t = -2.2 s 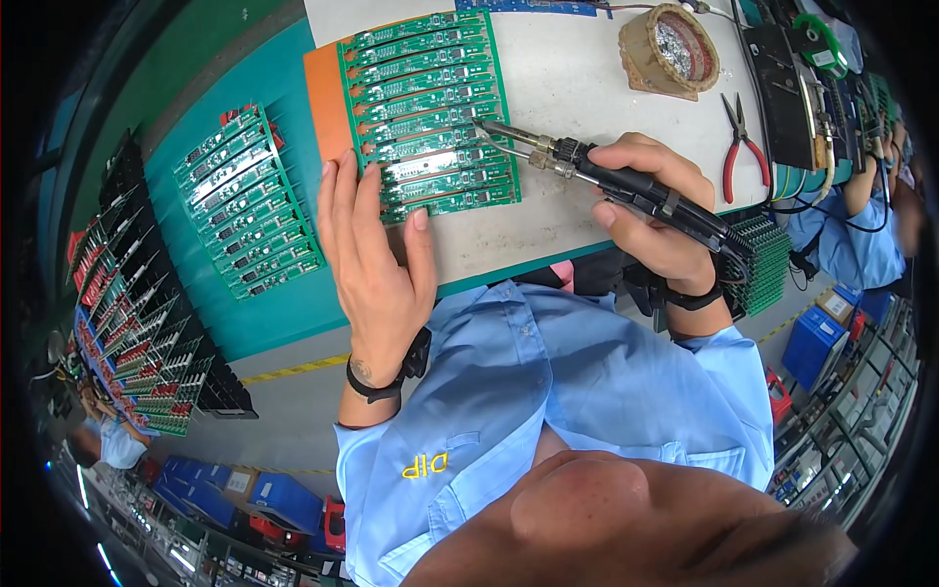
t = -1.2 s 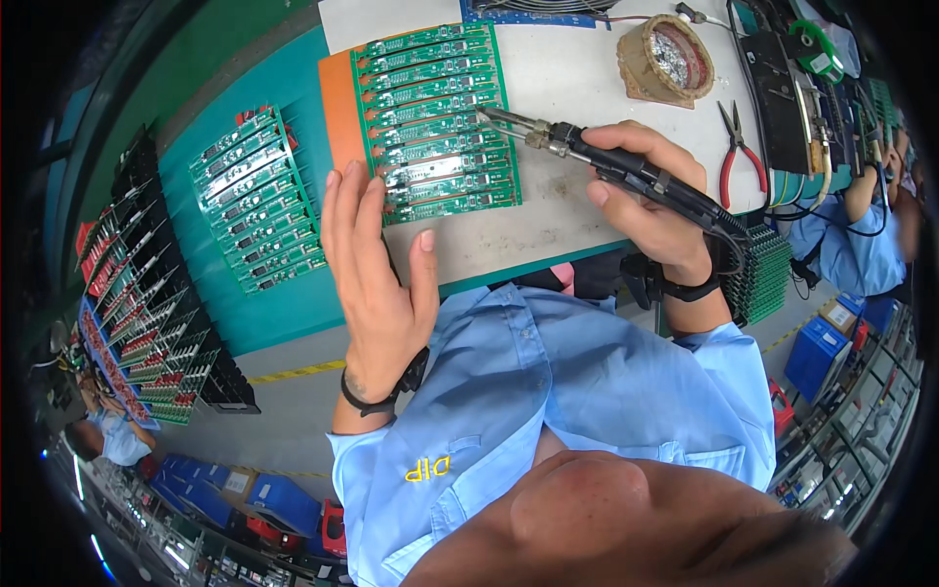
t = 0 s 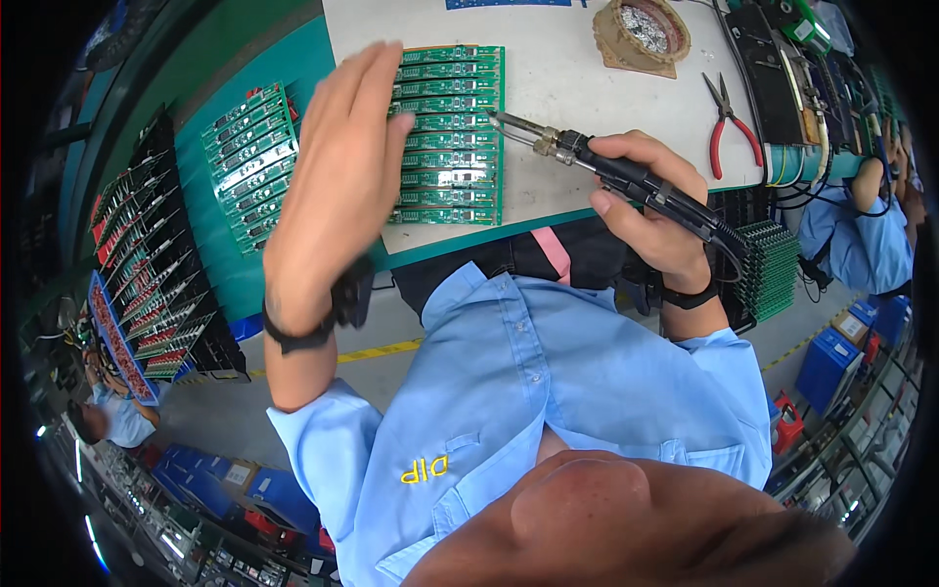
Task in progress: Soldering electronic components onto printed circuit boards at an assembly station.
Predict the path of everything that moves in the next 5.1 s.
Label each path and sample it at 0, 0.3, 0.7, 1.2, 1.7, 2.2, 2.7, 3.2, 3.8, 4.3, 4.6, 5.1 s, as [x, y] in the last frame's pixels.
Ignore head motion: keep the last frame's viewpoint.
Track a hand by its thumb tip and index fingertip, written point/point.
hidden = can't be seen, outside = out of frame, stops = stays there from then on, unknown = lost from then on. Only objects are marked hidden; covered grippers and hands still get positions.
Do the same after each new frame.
black soldering iron: [622, 172] [612, 167] [610, 164] [619, 152] [612, 148] [716, 131] [615, 132] [610, 132] [619, 117] [612, 114] [640, 114] [703, 131]
green circuit board panel: [437, 136] [441, 139] [448, 141] [449, 143] [451, 145] [449, 145] [450, 148] [452, 150] [454, 153] [454, 153] [452, 148] [437, 134]
orange and metal fixture plate: [352, 112] [356, 96] [358, 102] [358, 103] [357, 105] [358, 104] [358, 103] [358, 103] [358, 102] [359, 101] [358, 100] [406, 133]
left hand: [405, 118]/[407, 55] [388, 186]/[375, 138] [385, 189]/[372, 158] [385, 189]/[373, 159] [387, 191]/[373, 159] [390, 191]/[374, 161] [390, 191]/[375, 157] [389, 189]/[375, 156] [391, 190]/[375, 155] [391, 190]/[375, 155] [391, 185]/[370, 147] [379, 160]/[349, 121]
right hand: [597, 195]/[593, 144] [587, 188]/[581, 140] [584, 188]/[579, 139] [590, 176]/[589, 126] [585, 171]/[580, 123] [675, 143]/[697, 109] [589, 159]/[587, 107] [587, 158]/[580, 108] [586, 139]/[590, 88] [583, 135]/[582, 86] [610, 138]/[614, 89] [673, 138]/[696, 101]

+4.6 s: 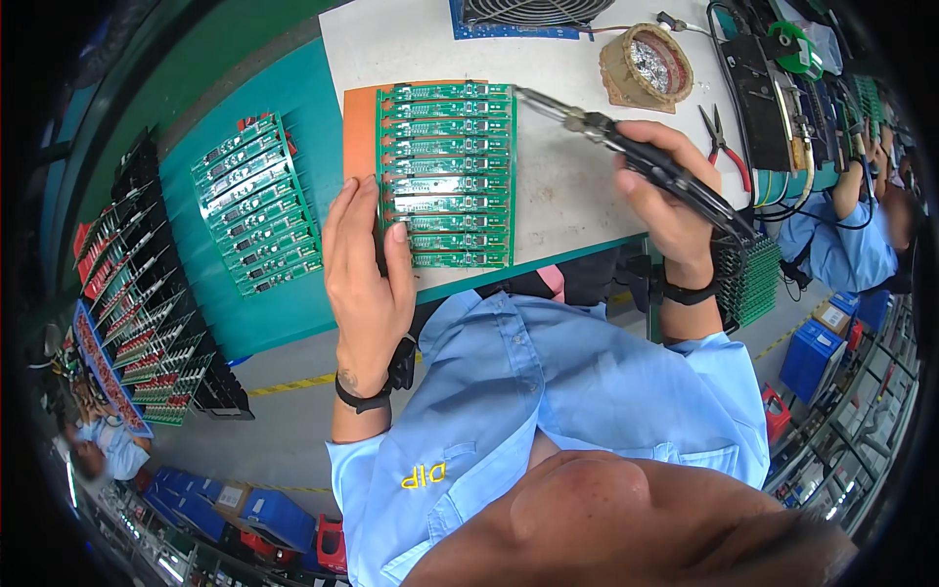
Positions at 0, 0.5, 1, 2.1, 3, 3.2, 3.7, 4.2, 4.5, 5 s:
black soldering iron: [646, 157] [700, 166] [709, 162] [692, 128] stops
green circuit board panel: [446, 175] [431, 160] outside outside outside outside outside outside hidden hidden
green circuit board panel: [258, 204] [258, 204] [258, 204] [384, 207] [744, 352] [743, 332] [744, 319] [746, 316] [751, 291] [752, 291]
green circuit board panel with red capacitors: hidden [170, 414] [170, 414] [170, 414] hidden hidden [169, 399] [177, 409] [184, 433] [215, 440]
orange and metal fixture plate: [359, 134] [411, 169] stops
left hand: [397, 225]/[376, 187] [389, 203]/[354, 159] [183, 163]/[180, 140] [312, 315]/[302, 291] [164, 340]/[159, 327] [166, 337]/[159, 322] [165, 353]/[157, 337] [167, 389]/[157, 373] [172, 473]/[161, 456] [189, 478]/[187, 455]
right hand: [616, 180]/[620, 130] [671, 174]/[693, 135] [701, 161]/[706, 125] [455, 293]/[431, 238] [747, 354]/[739, 356] [743, 335]/[735, 338] [741, 320]/[733, 323] [742, 314]/[733, 318] [744, 314]/[733, 325] [740, 317]/[733, 326]

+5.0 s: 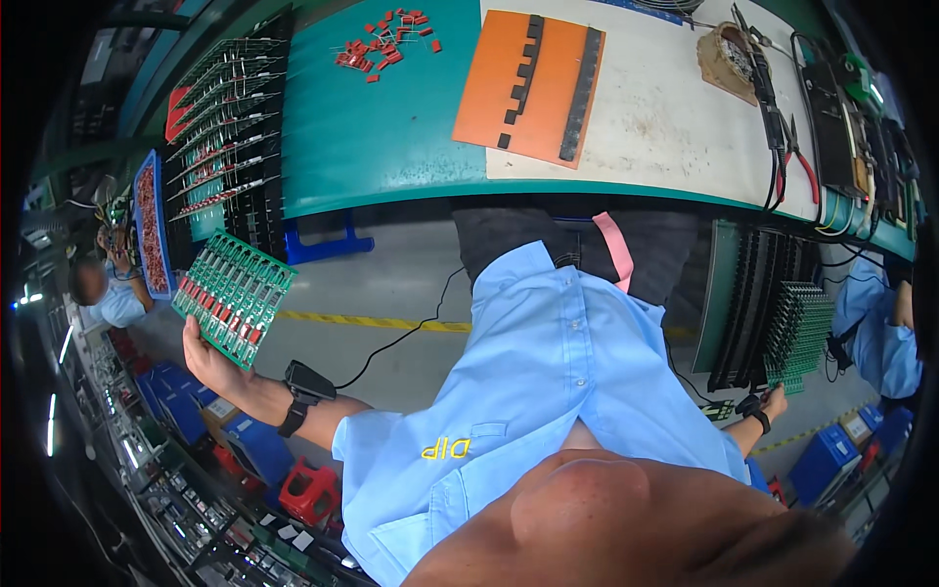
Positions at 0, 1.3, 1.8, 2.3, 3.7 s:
green circuit board panel with red capacitors: [233, 296] [397, 130] [395, 143] [414, 109] [515, 109]
orange and metal fixture plate: [530, 88] [530, 88] [534, 74] [621, 118] [613, 92]
left hand: [187, 322]/[197, 301] [303, 137]/[320, 117] [309, 154]/[332, 146] [341, 135]/[363, 144] [493, 99]/[505, 133]
right hand: [780, 381]/[771, 388] [805, 398]/[797, 401] [526, 137]/[535, 82] [630, 167]/[608, 111] [613, 92]/[629, 49]

